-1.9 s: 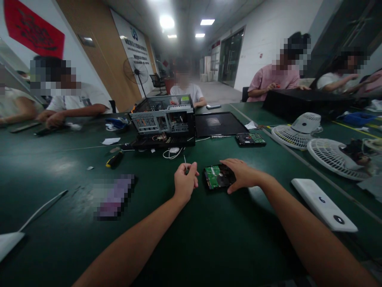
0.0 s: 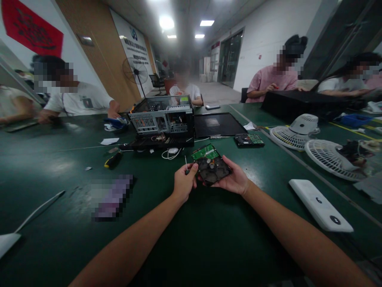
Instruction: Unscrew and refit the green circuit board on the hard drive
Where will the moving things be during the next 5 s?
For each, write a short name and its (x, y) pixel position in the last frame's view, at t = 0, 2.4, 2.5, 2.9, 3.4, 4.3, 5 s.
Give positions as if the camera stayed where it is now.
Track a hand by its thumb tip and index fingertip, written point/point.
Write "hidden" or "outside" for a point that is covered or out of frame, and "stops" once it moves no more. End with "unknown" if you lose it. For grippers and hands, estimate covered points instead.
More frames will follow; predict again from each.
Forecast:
black hard drive: (211, 167) (212, 175) (211, 178) (200, 184) stops
green circuit board: (205, 154) (248, 152) stops
right hand: (223, 155)/(205, 164) (219, 166)/(217, 170) (217, 169)/(218, 175) (207, 179)/(215, 194) (212, 152)/(209, 153) (253, 154)/(244, 148) (255, 153)/(247, 150)

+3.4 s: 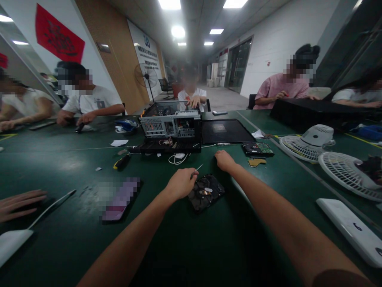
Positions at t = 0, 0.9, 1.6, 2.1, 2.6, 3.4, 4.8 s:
green circuit board: (257, 162) (254, 162) (254, 161) (258, 155) (252, 164) (248, 168) (263, 160)
dark green-handled screwdriver: (196, 171) (193, 173) (193, 174) (191, 174) (190, 177) (203, 190) (199, 188)
left hand: (197, 176)/(201, 175) (197, 175)/(200, 173) (197, 175)/(198, 175) (195, 177)/(193, 178) (194, 181)/(190, 183) (213, 210)/(201, 180) (200, 210)/(203, 180)
right hand: (219, 160)/(215, 160) (261, 164)/(252, 157) (264, 163)/(255, 159) (265, 159)/(262, 156) (260, 165)/(257, 163) (257, 171)/(254, 167) (266, 167)/(266, 164)

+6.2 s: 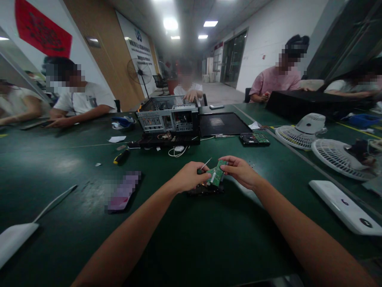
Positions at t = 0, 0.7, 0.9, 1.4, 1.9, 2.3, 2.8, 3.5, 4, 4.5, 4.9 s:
dark green-handled screwdriver: (202, 169) (207, 175) (207, 176) (206, 179) (209, 184) (200, 164) (216, 168) (252, 159) (247, 159) (251, 163) (259, 161)
left hand: (211, 177)/(211, 175) (212, 181)/(210, 182) (211, 181)/(209, 183) (211, 184)/(210, 183) (214, 191)/(216, 187) (208, 162)/(212, 159) (222, 172)/(220, 162) (231, 207)/(225, 182) stops
right hand: (221, 167)/(219, 160) (217, 171)/(217, 164) (217, 174)/(215, 165) (215, 178)/(213, 168) (214, 179)/(214, 169) (218, 171)/(219, 168) (213, 179)/(212, 172) (248, 157)/(250, 162) (244, 157)/(250, 161) (246, 161)/(249, 163) (255, 161)/(254, 162)

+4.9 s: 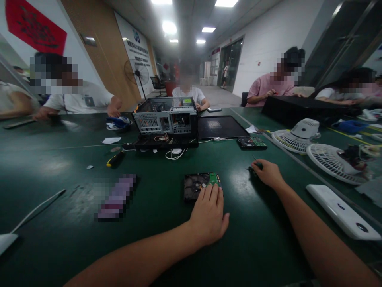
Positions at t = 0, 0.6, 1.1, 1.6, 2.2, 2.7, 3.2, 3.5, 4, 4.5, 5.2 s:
black hard drive: (201, 186) (201, 186) (201, 186) (201, 186) (201, 186) (211, 187) stops
green circuit board: (214, 179) (214, 179) (214, 179) (214, 179) (214, 179) (224, 185) stops
dark green-handled screwdriver: (258, 165) (256, 167) (257, 164) (226, 181) (227, 178) (237, 173) (234, 178) (239, 174) (237, 176) (234, 179) (232, 179)
left hand: (231, 213)/(224, 188) (231, 213)/(223, 188) (230, 212)/(224, 189) (225, 207)/(224, 189) (226, 207)/(223, 187) (230, 215)/(234, 197) stops
right hand: (253, 165)/(253, 165) (253, 168)/(252, 169) (253, 164)/(253, 164) (222, 180)/(219, 178) (223, 178)/(220, 177) (229, 174)/(227, 173) (227, 180)/(226, 179) (230, 174)/(229, 175) (229, 178)/(230, 179) (228, 179)/(228, 180) (228, 181)/(227, 181)

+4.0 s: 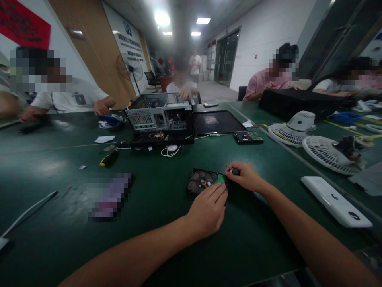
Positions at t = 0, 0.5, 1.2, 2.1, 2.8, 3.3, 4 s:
dark green-handled screwdriver: (234, 171) (231, 173) (229, 174) (232, 174) (230, 174) (223, 175) (219, 173)
left hand: (226, 208)/(231, 190) (226, 208)/(231, 190) (226, 208)/(231, 191) (227, 208)/(231, 191) (226, 208)/(230, 191) (227, 208)/(231, 191) (243, 244)/(246, 238)
right hand: (226, 172)/(226, 174) (224, 173)/(224, 175) (225, 175)/(223, 176) (227, 176)/(224, 176) (226, 176)/(223, 174) (219, 176)/(217, 176) (215, 174)/(215, 175)

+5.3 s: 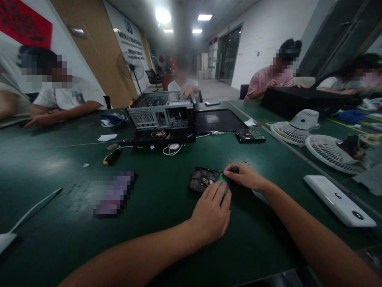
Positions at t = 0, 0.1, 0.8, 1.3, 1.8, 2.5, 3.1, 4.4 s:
dark green-handled screwdriver: (234, 168) (233, 168) (233, 168) (237, 162) (235, 157) (242, 154) (238, 156) (235, 155)
left hand: (231, 211)/(232, 190) (231, 211)/(231, 189) (231, 211)/(230, 190) (224, 204)/(230, 191) (219, 196)/(228, 188) stops
right hand: (224, 173)/(225, 174) (224, 173)/(225, 175) (223, 172)/(226, 172) (229, 165)/(230, 161) (233, 159)/(235, 154) (238, 155)/(245, 145) (233, 159)/(239, 146) (233, 161)/(239, 146)

